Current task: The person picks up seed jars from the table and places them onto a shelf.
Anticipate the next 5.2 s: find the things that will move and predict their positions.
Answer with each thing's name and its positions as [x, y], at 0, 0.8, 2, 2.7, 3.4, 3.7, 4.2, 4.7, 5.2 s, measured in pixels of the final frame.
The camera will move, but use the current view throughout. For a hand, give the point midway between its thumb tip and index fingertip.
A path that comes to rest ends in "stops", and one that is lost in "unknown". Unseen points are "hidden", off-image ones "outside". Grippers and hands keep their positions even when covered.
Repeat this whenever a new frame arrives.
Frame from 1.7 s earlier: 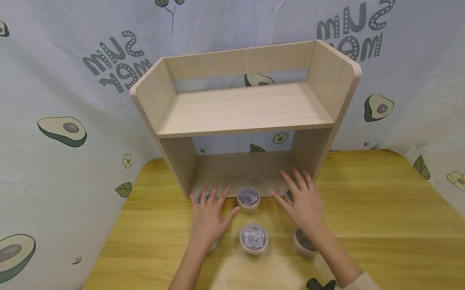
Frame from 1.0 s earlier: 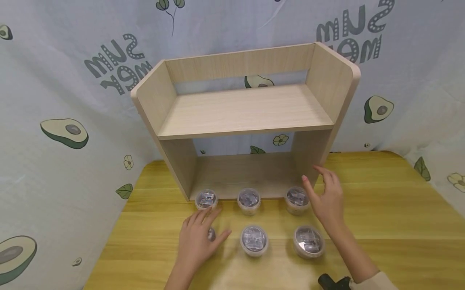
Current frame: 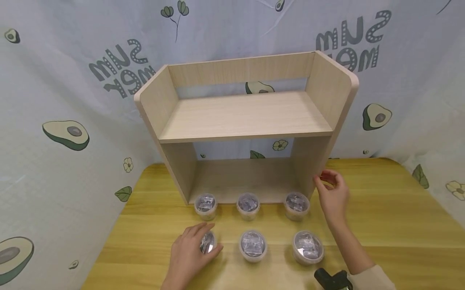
clear seed jar with purple label: [206, 244] [206, 244] [203, 244] [204, 244] [204, 238] [205, 235] [206, 230] [204, 225] [204, 220]
left hand: [226, 238] [223, 240] [221, 241] [221, 242] [221, 237] [222, 232] [222, 229] [221, 227] [221, 223]

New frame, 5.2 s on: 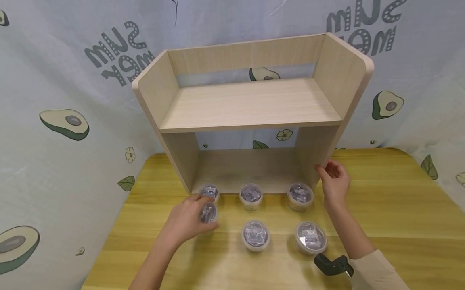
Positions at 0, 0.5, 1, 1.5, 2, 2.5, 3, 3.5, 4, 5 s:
clear seed jar with purple label: [206, 214] [207, 211] [207, 207] [206, 194] [203, 186] [206, 181] [202, 169] [198, 153] [193, 134] [187, 104]
left hand: [225, 215] [225, 212] [224, 208] [223, 197] [219, 190] [223, 184] [220, 172] [218, 154] [213, 132] [205, 97]

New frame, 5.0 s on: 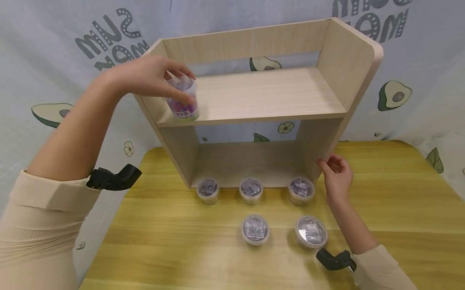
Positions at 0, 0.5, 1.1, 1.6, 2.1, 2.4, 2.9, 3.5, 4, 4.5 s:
left hand: [202, 89] [202, 84] [202, 85] [203, 74] [206, 68] [209, 68] [215, 88] [217, 132] [223, 167] [227, 186]

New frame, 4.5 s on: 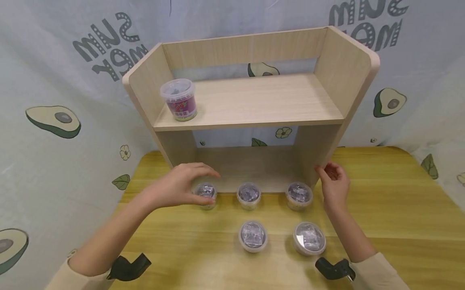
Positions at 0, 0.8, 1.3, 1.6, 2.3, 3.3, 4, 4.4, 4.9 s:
left hand: [225, 191] [232, 209] [237, 216] [238, 219] [247, 227] [263, 237] [268, 240] stops

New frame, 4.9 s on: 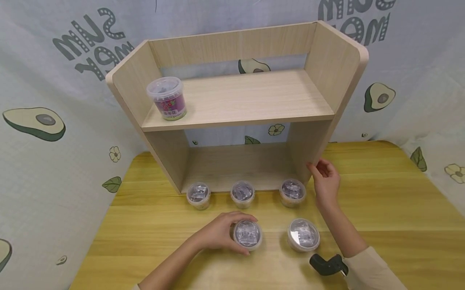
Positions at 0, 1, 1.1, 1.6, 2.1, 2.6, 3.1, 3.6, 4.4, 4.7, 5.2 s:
clear seed jar with purple label: [247, 235] [248, 234] [248, 232] [247, 222] [241, 206] [235, 190] [231, 175] [234, 162] [233, 134] [229, 125] [230, 105]
left hand: [262, 239] [263, 237] [263, 235] [261, 225] [256, 209] [250, 192] [245, 176] [249, 163] [246, 131] [242, 120] [244, 98]

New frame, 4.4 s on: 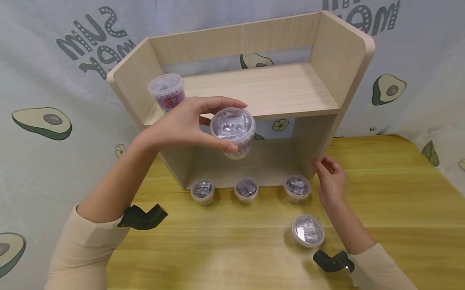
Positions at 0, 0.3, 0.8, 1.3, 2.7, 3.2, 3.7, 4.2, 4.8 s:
clear seed jar with purple label: [233, 131] [230, 122] [230, 101] [227, 90] stops
left hand: [247, 128] [243, 116] [245, 94] [242, 81] [242, 79] [243, 67] [243, 53] [250, 46] [254, 76]

